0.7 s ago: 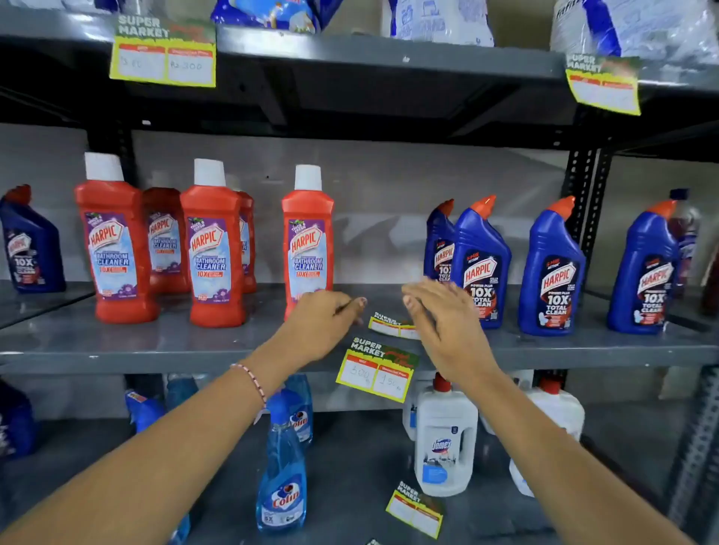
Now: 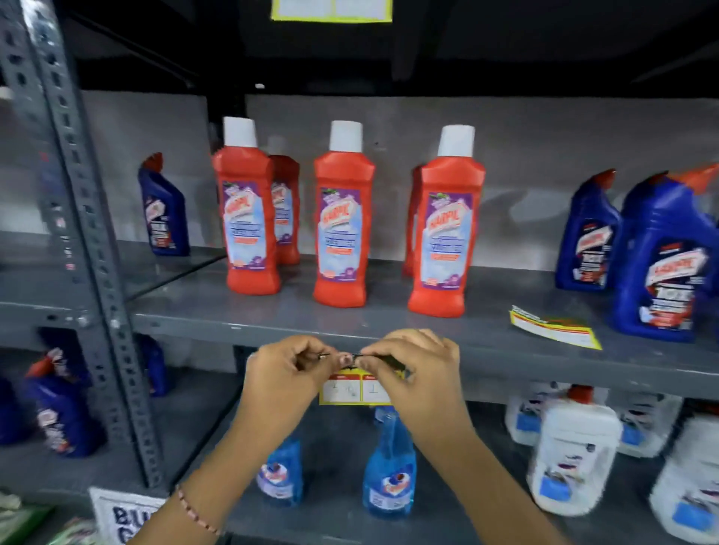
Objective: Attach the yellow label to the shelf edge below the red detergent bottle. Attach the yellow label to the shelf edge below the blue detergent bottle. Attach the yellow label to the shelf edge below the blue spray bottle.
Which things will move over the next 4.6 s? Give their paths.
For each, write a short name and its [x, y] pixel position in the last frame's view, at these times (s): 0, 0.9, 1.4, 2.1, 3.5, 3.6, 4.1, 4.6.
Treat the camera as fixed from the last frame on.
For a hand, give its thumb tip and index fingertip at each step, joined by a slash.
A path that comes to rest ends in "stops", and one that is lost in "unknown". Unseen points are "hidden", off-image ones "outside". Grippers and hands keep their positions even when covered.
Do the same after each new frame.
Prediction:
yellow supermarket price label: [356, 382] [327, 362] [321, 362] stops
yellow supermarket price label: [554, 328] [554, 328] [556, 327] outside outside stops
left hand: [345, 359]/[341, 362] [308, 331]/[318, 332] [490, 308]/[491, 298] outside [506, 526]/[503, 502] outside/[482, 533] outside [316, 542]/[312, 544]
right hand: [363, 357]/[364, 354] [410, 325]/[416, 307] [567, 323]/[565, 313] outside [626, 532]/[639, 528] outside outside outside

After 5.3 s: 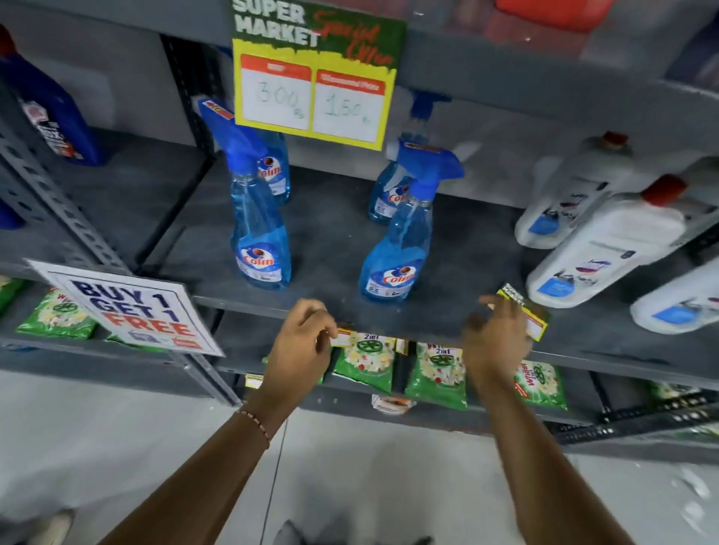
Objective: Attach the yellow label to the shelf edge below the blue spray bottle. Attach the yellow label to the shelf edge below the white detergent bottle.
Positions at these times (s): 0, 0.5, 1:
yellow supermarket price label: [340, 336] [326, 333] [326, 333]
yellow supermarket price label: [524, 312] [490, 335] [603, 388]
left hand: [317, 334]/[331, 334] [473, 353]/[486, 339] [628, 379]/[623, 385]
right hand: [476, 323]/[485, 307] [518, 333]/[519, 326] [638, 383]/[636, 375]

